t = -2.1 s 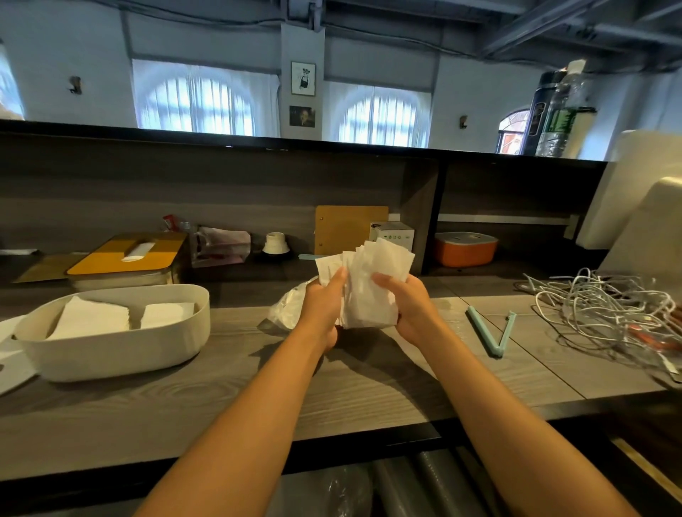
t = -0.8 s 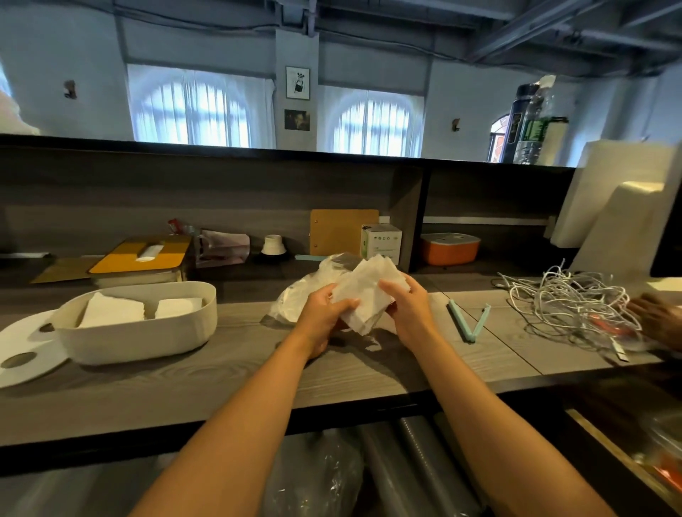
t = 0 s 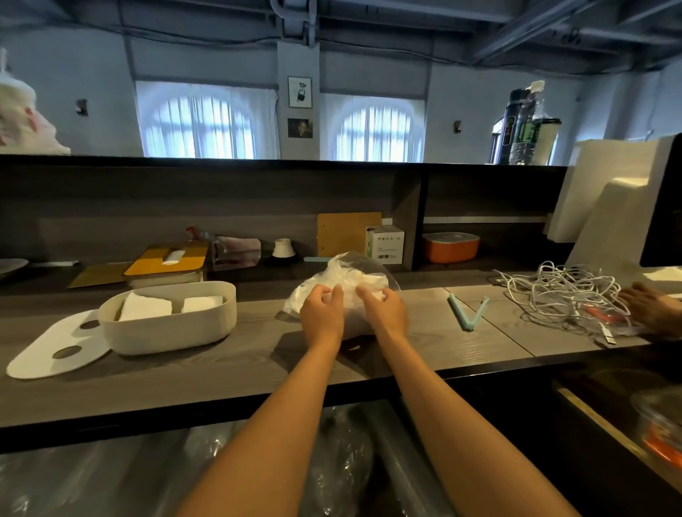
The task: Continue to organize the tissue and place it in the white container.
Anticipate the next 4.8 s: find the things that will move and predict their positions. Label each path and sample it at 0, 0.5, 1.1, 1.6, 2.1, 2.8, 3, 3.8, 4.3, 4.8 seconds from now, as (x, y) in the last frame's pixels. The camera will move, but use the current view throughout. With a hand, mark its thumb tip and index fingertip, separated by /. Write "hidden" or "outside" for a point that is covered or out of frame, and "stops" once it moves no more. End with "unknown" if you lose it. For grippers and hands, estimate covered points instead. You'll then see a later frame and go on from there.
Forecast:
stack of white tissues: (354, 313) (358, 315) (376, 324) (358, 320) (357, 323) (352, 305) (368, 304) (346, 306) (355, 319) (356, 326)
left hand: (335, 284)/(337, 293) (336, 286)/(339, 294) (375, 305)/(375, 300) (333, 283)/(337, 284) (330, 289)/(335, 293) (338, 284)/(339, 306) (365, 306)/(363, 298) (330, 287)/(315, 286) (326, 292)/(330, 298) (337, 293)/(343, 312)
right hand: (362, 285)/(379, 287) (369, 283)/(368, 295) (413, 284)/(398, 302) (371, 283)/(373, 285) (368, 292)/(364, 302) (358, 300)/(357, 286) (373, 292)/(374, 286) (355, 303)/(360, 285) (370, 283)/(375, 283) (362, 291)/(359, 290)

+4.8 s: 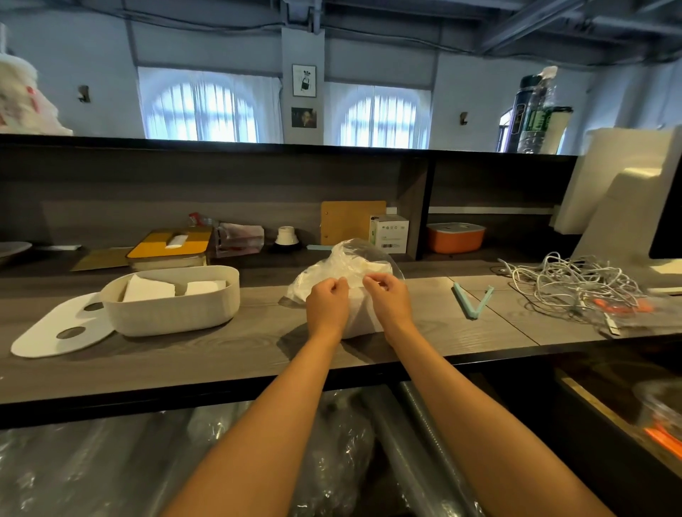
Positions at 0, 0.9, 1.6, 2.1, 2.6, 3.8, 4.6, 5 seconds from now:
stack of white tissues: (360, 311) (355, 315) (273, 284) (193, 258) (201, 275) (203, 283) stops
left hand: (341, 278)/(346, 297) (330, 271)/(339, 300) (273, 285)/(264, 276) (179, 253)/(188, 259) (193, 282)/(184, 288) (301, 232)/(310, 246) (331, 273)/(336, 272) (327, 275)/(339, 268)
right hand: (366, 278)/(363, 276) (366, 268)/(359, 291) (285, 273)/(282, 263) (210, 253)/(218, 256) (207, 275)/(221, 265) (357, 221)/(347, 223) (363, 261)/(356, 262) (360, 263)/(354, 272)

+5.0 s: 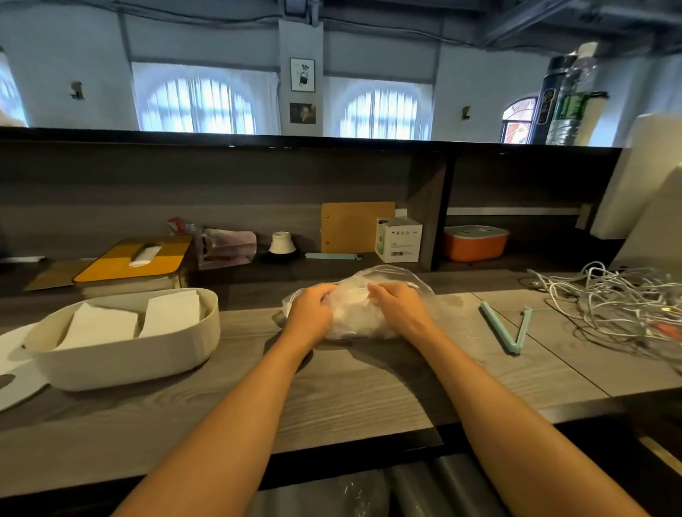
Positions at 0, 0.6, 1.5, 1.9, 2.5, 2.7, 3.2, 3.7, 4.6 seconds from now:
stack of white tissues: hidden (364, 297) (397, 269) (413, 263) (358, 288) (358, 295) (349, 293) (338, 285) (353, 297)
single white tissue: hidden hidden hidden hidden hidden (388, 348) (363, 360) stops
left hand: (329, 297)/(343, 287) (337, 276)/(342, 290) (335, 262)/(343, 273) (340, 256)/(383, 296) (334, 273)/(340, 273) (337, 283)/(354, 290) (326, 268)/(350, 277) (337, 274)/(326, 281) (360, 296)/(351, 284)
right hand: (370, 282)/(363, 292) (353, 302)/(362, 298) (396, 245)/(391, 250) (427, 237)/(411, 238) (409, 250)/(403, 257) (375, 257)/(374, 264) (374, 261)/(366, 268) (358, 273)/(354, 274) (367, 272)/(371, 277)

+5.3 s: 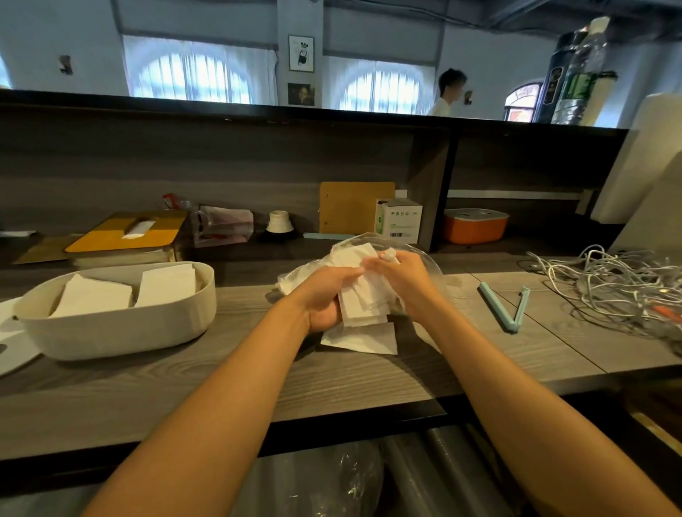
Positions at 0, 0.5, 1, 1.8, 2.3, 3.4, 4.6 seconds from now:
stack of white tissues: (360, 286) (348, 274) (359, 287) (349, 270) (346, 279) (358, 289) (359, 288)
left hand: (363, 270)/(372, 266) (312, 236)/(356, 251) (341, 259)/(369, 266) (357, 259)/(352, 259) (336, 254)/(346, 258) (340, 247)/(376, 263) (365, 276)/(375, 272)
right hand: (360, 257)/(366, 259) (360, 254)/(361, 255) (411, 220)/(382, 235) (387, 232)/(383, 234) (371, 244)/(364, 246) (363, 253)/(363, 254) (363, 259)/(361, 271)

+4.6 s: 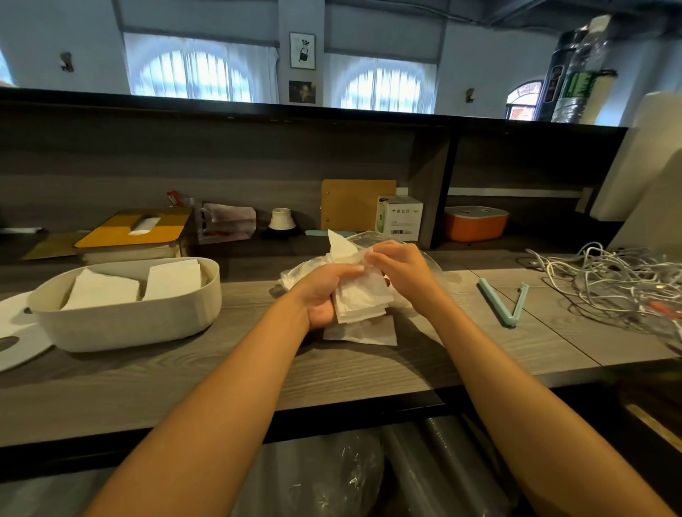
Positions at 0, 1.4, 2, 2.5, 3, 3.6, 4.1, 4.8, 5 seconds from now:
stack of white tissues: (360, 284) (355, 278) (298, 264) (363, 291) (359, 287) (363, 297) (359, 291) (358, 303) (355, 294)
single white tissue: (362, 332) (362, 332) (361, 329) (372, 257) hidden hidden hidden hidden hidden
left hand: (367, 271)/(377, 268) (360, 253)/(370, 258) (275, 237)/(297, 239) (331, 243)/(377, 259) (356, 276)/(376, 279) (362, 290)/(387, 287) (355, 260)/(379, 275) (340, 244)/(383, 266) (348, 255)/(373, 272)
right hand: (364, 254)/(363, 266) (361, 260)/(353, 268) (336, 323)/(332, 314) (379, 234)/(372, 224) (382, 236)/(377, 235) (368, 251)/(367, 253) (387, 238)/(391, 254) (344, 276)/(347, 271) (357, 267)/(359, 262)

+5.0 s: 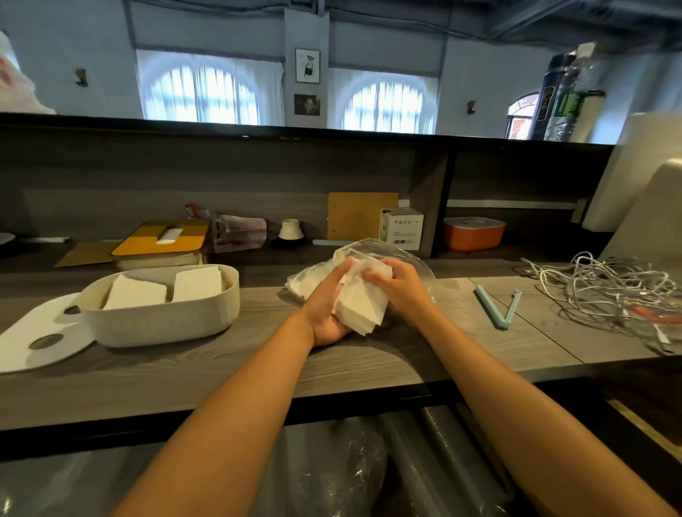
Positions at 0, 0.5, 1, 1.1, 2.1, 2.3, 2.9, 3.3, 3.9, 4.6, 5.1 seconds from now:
stack of white tissues: (360, 298) (335, 301) (320, 314) (321, 316) (325, 320) (324, 326) (333, 304) (323, 303) (300, 302) (317, 316) (331, 329)
left hand: (354, 262)/(377, 278) (328, 297)/(321, 284) (291, 278)/(294, 286) (289, 281)/(291, 285) (302, 282)/(314, 299) (303, 280)/(310, 302) (334, 294)/(325, 286) (325, 288)/(323, 287) (291, 281)/(278, 278) (286, 287)/(295, 291) (328, 288)/(339, 312)
right hand: (362, 273)/(364, 269) (344, 298)/(346, 293) (329, 280)/(334, 299) (331, 282)/(332, 291) (338, 278)/(324, 287) (335, 272)/(320, 293) (344, 289)/(355, 277) (345, 271)/(334, 277) (320, 307)/(314, 292) (330, 285)/(328, 280) (357, 275)/(354, 280)

